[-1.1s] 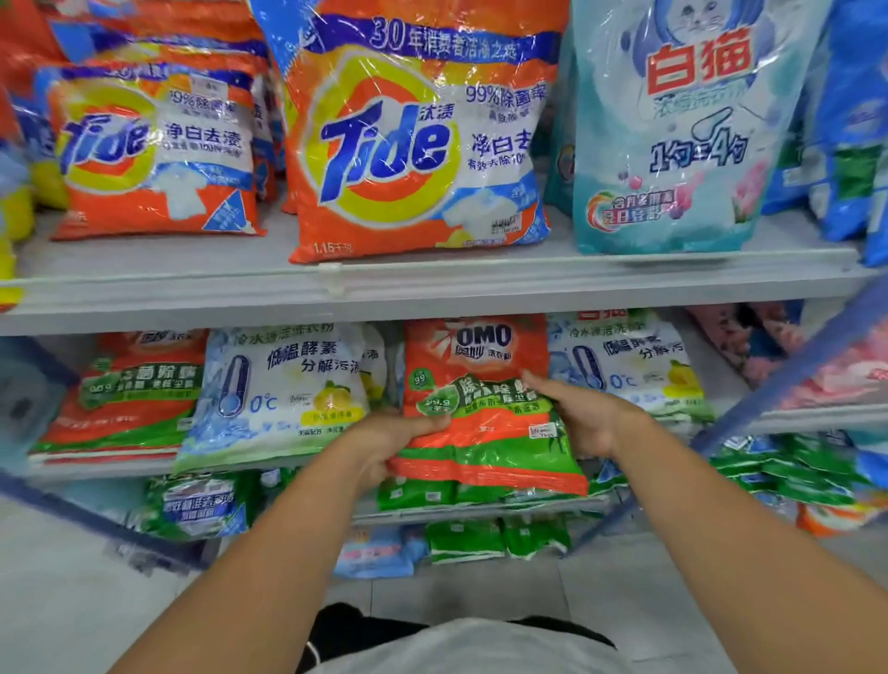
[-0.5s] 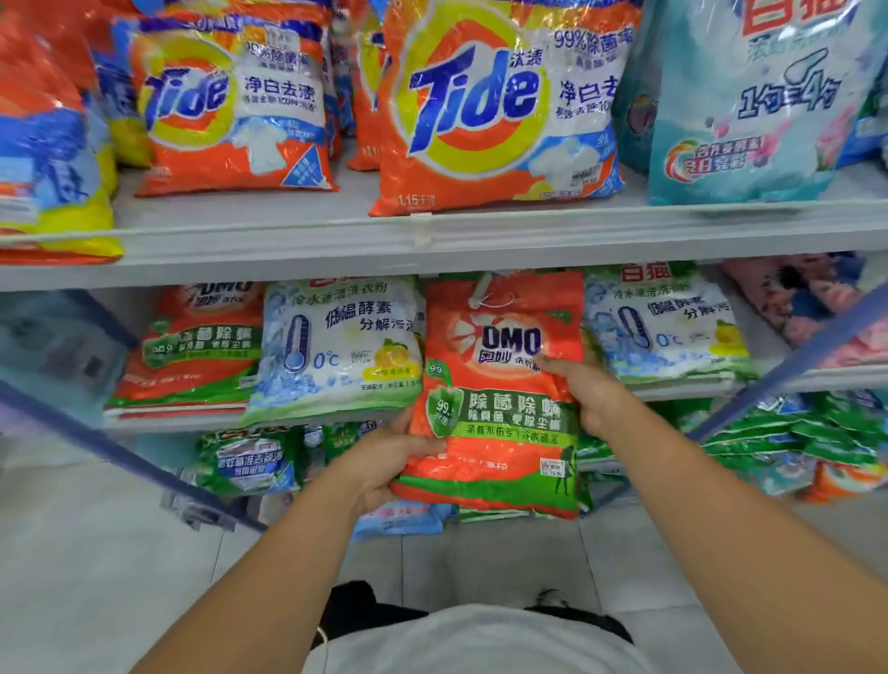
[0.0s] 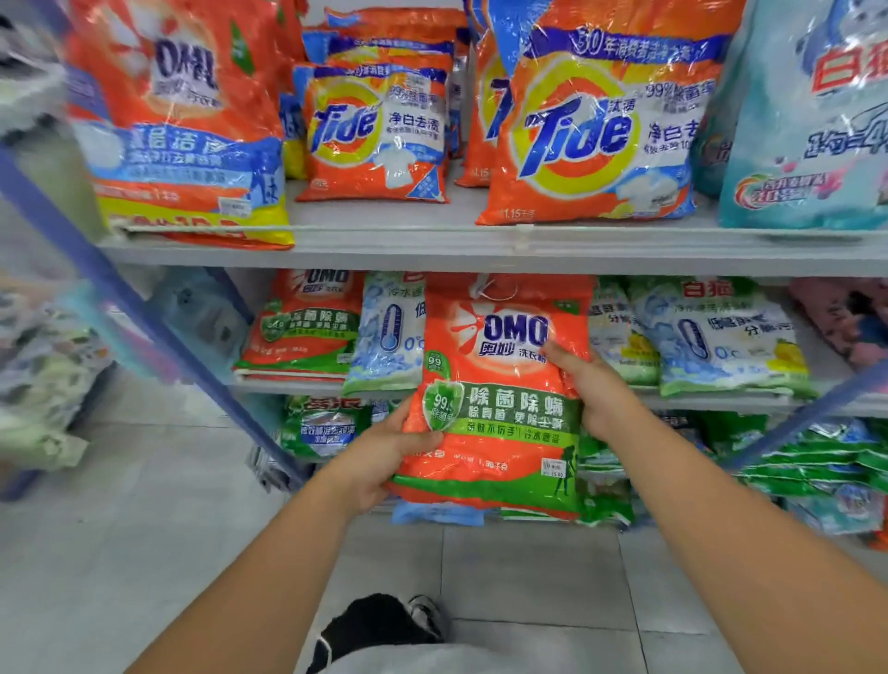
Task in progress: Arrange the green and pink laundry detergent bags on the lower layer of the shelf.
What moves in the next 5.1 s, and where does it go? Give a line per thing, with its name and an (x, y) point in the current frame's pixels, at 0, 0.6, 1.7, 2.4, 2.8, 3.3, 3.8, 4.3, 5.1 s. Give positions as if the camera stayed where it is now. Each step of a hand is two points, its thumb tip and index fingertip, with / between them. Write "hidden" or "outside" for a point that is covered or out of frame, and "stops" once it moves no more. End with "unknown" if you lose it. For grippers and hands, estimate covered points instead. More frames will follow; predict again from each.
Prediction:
red and green OMO detergent bag: (497, 393) (341, 365) (323, 342) (289, 335) stops
white and green lemon detergent bag: (391, 331) (391, 331) (391, 331) (431, 336) (442, 342) (565, 334) (608, 330) (572, 336) (584, 326)
white and green lemon detergent bag: hidden hidden hidden hidden hidden (413, 331) (413, 331) (431, 335) (437, 333)
left hand: (447, 442)/(445, 399) (249, 397)/(256, 369) (306, 333)/(303, 304) (407, 326)/(390, 333) (425, 340)/(408, 319) (531, 315)/(489, 291) (567, 311)/(535, 282) (415, 341)/(398, 350) (416, 317)/(409, 323)
right hand: (538, 344)/(546, 342) (341, 313)/(358, 311) (350, 292)/(354, 294) (461, 287)/(482, 301) (469, 317)/(497, 310) (588, 298)/(605, 290) (618, 298)/(636, 291) (603, 297)/(619, 293) (460, 308)/(486, 314)

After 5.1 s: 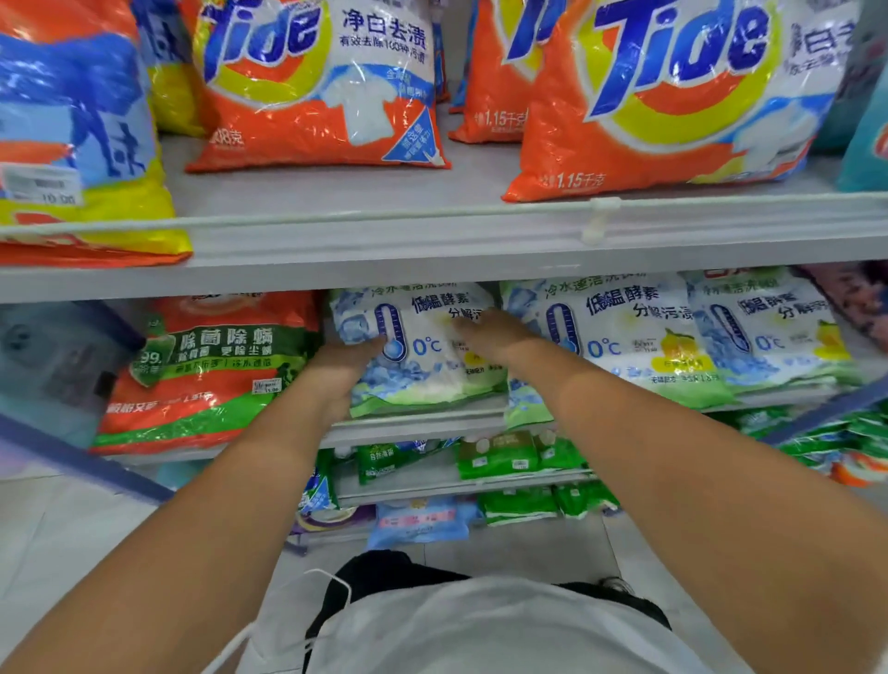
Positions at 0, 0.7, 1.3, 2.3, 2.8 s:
white and green lemon detergent bag: (416, 345) (448, 381) (749, 342) (756, 327) (804, 319)
left hand: (394, 333)/(382, 339) (389, 393)/(393, 389) (721, 324)/(688, 276) (665, 303)/(617, 279) (662, 361)/(626, 310)
right hand: (452, 316)/(481, 317) (499, 305)/(510, 282) (818, 273)/(809, 270) (718, 284)/(730, 261) (745, 361)/(753, 319)

